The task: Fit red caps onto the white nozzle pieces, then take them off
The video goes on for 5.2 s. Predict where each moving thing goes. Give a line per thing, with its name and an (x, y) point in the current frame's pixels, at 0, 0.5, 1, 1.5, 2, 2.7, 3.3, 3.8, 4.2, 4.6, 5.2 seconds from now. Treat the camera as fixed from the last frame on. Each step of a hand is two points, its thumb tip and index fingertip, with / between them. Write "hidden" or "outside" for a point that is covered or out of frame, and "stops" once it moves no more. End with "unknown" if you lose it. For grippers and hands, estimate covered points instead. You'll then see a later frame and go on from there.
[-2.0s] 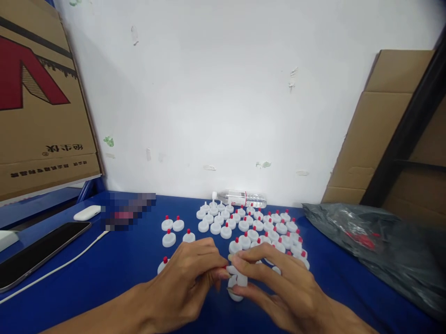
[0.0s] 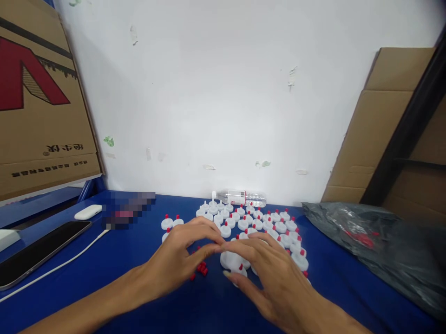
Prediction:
white nozzle piece: (232, 260) (237, 256) (236, 255) (234, 257) (232, 260) (233, 257) (222, 280) (222, 280) (228, 272) stops
white nozzle piece: (215, 227) (215, 227) (215, 227) (215, 227) (215, 227) (215, 227) (215, 227) (216, 227) (216, 228) (217, 228) (232, 257)
small red cap: hidden hidden hidden hidden hidden (221, 254) (222, 268) hidden hidden hidden hidden
left hand: (221, 244)/(226, 250) (203, 273)/(213, 270) (215, 252)/(218, 252) (223, 250)/(225, 250) (222, 254)/(217, 271) (221, 255)/(222, 269) (226, 269)/(225, 264) (212, 245)/(223, 224) (211, 244)/(227, 232) (194, 250)/(226, 228) (220, 249)/(232, 246)
right hand: (233, 271)/(224, 247) (241, 263)/(233, 248) (240, 263)/(233, 246) (238, 265)/(229, 257) (240, 270)/(230, 260) (239, 269)/(229, 256) (233, 266)/(227, 256) (222, 310)/(212, 272) (225, 289)/(218, 266) (226, 286)/(219, 268) (228, 273)/(227, 236)

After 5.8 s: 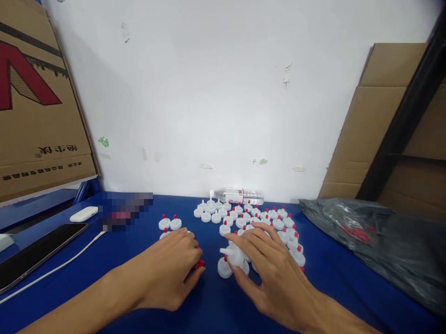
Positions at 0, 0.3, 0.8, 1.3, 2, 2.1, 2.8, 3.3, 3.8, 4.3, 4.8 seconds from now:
white nozzle piece: (234, 253) (234, 254) (232, 259) (236, 265) (231, 278) (229, 282) (215, 234) (213, 247) stops
white nozzle piece: (198, 213) (198, 213) (198, 213) (198, 213) (198, 213) (198, 213) (198, 213) (196, 208) (195, 204) (231, 254) (230, 259)
small red cap: hidden hidden hidden (214, 250) (209, 242) (209, 240) (205, 233) (213, 238) stops
left hand: (200, 266)/(191, 273) (197, 275)/(191, 284) (186, 286)/(179, 294) (214, 254)/(226, 256) (220, 270)/(212, 284) (219, 271)/(207, 290) (208, 236)/(204, 243) (199, 211)/(203, 212) (201, 203)/(200, 206) (226, 256)/(227, 251) (167, 269)/(175, 269)
right hand: (237, 260)/(226, 238) (237, 260)/(226, 239) (235, 262)/(223, 244) (233, 274)/(232, 267) (223, 287)/(228, 277) (220, 292)/(228, 278) (236, 253)/(227, 229) (235, 258)/(228, 253) (236, 255)/(226, 247) (230, 261)/(229, 251) (228, 267)/(227, 253)

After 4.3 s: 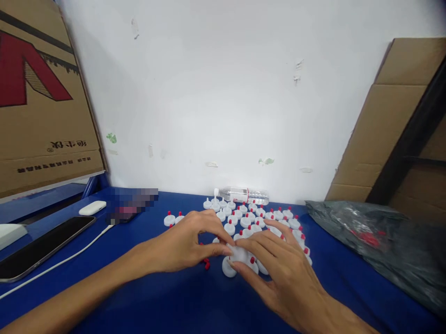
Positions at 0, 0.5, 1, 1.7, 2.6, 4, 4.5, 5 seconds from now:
white nozzle piece: (238, 252) (237, 258) (239, 251) (240, 246) (240, 254) (220, 231) stops
white nozzle piece: (212, 215) (212, 215) (212, 215) (212, 215) (212, 215) (212, 215) (223, 220) (241, 248)
small red cap: hidden hidden hidden (231, 239) hidden (220, 224) stops
left hand: (233, 254)/(233, 249) (172, 264)/(180, 265) (206, 233)/(203, 241) (234, 239)/(231, 240) (235, 249)/(226, 268) (205, 216)/(214, 214) (218, 220)/(220, 220) (205, 235)/(208, 242)
right hand: (236, 259)/(235, 250) (235, 265)/(233, 251) (236, 259)/(232, 245) (240, 251)/(237, 236) (240, 259)/(236, 245) (237, 271)/(222, 265) (239, 255)/(233, 225) (239, 254)/(232, 238)

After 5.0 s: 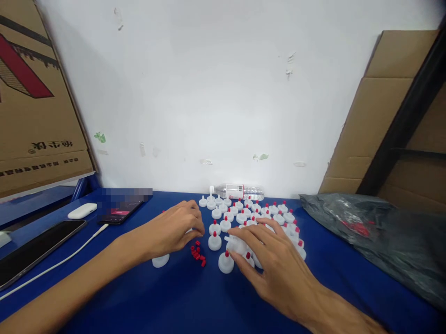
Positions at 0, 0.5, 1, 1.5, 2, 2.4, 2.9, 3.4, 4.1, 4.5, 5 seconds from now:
white nozzle piece: (236, 245) (237, 244) (241, 244) (239, 251) (235, 233) (203, 232) (207, 226) stops
white nozzle piece: (216, 213) (216, 213) (216, 213) (216, 213) (216, 213) (216, 213) (217, 212) (241, 243) (240, 247) (241, 246) (241, 242)
small red cap: hidden (205, 231) (229, 235) (226, 232) (223, 228) (202, 224) hidden hidden hidden hidden hidden
left hand: (201, 233)/(204, 240) (203, 233)/(205, 236) (228, 235)/(231, 237) (225, 243)/(224, 258) (223, 228)/(227, 232) (200, 224)/(200, 226) (217, 207)/(219, 211) (237, 236)/(236, 239) (205, 263)/(209, 267) (221, 235)/(222, 238) (230, 229)/(232, 230)
right hand: (235, 251)/(227, 235) (235, 251)/(228, 233) (237, 247)/(240, 241) (235, 256)/(238, 249) (238, 243)/(233, 223) (245, 246)/(230, 242) (240, 261)/(225, 259) (233, 249)/(235, 235) (235, 250)/(234, 246) (235, 251)/(234, 243) (236, 245)/(240, 238)

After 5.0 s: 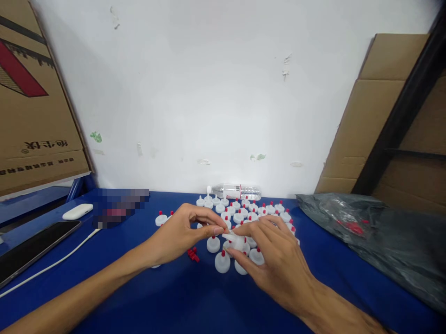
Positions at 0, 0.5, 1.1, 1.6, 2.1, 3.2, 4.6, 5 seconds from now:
white nozzle piece: (236, 241) (237, 240) (231, 244) (231, 246) (198, 232) (205, 236) stops
white nozzle piece: (200, 202) (200, 202) (200, 202) (200, 202) (200, 202) (229, 213) (235, 246) (238, 242)
small red cap: (226, 231) (229, 239) hidden hidden (198, 224) (204, 227) stops
left hand: (226, 228)/(228, 229) (227, 232)/(229, 239) (224, 240)/(220, 267) (223, 243)/(217, 266) (199, 225)/(189, 235) (223, 210)/(224, 210) (222, 227)/(227, 229) (228, 234)/(227, 236)
right hand: (232, 245)/(235, 238) (232, 247)/(237, 235) (233, 252)/(230, 242) (233, 252)/(229, 241) (237, 247)/(226, 230) (232, 242)/(237, 204) (232, 250)/(227, 240) (234, 248)/(232, 237)

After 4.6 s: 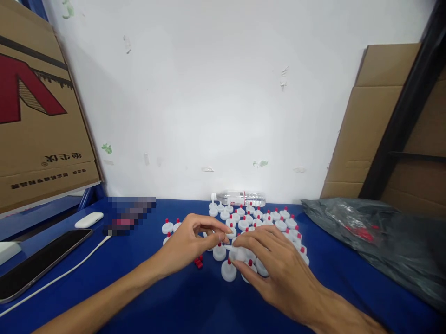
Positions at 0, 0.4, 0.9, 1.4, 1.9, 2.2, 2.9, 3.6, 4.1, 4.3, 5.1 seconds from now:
white nozzle piece: (240, 253) (243, 249) (239, 252) (199, 219) (195, 230) (195, 230) hidden hidden hidden hidden hidden
white nozzle piece: (213, 212) (213, 212) (213, 212) (213, 212) (213, 212) (215, 206) (240, 245) (240, 245) (239, 243) (239, 247) (235, 250)
small red cap: hidden (232, 241) (207, 224) (193, 214) (194, 223) (194, 223) hidden hidden hidden hidden hidden
left hand: (228, 234)/(232, 237) (234, 241)/(233, 243) (234, 246)/(231, 265) (196, 215)/(198, 219) (215, 205)/(215, 203) (215, 200)/(212, 204) (210, 245)/(205, 248) (216, 234)/(218, 238) (228, 236)/(228, 239) (229, 237)/(231, 239) (228, 244)/(228, 263)
right hand: (238, 257)/(233, 248) (240, 255)/(237, 245) (240, 260)/(235, 246) (243, 255)/(230, 244) (244, 256)/(230, 252) (244, 250)/(233, 232) (239, 251)/(235, 237) (241, 250)/(232, 236) (243, 253)/(233, 232) (242, 255)/(232, 234) (242, 260)/(227, 238)

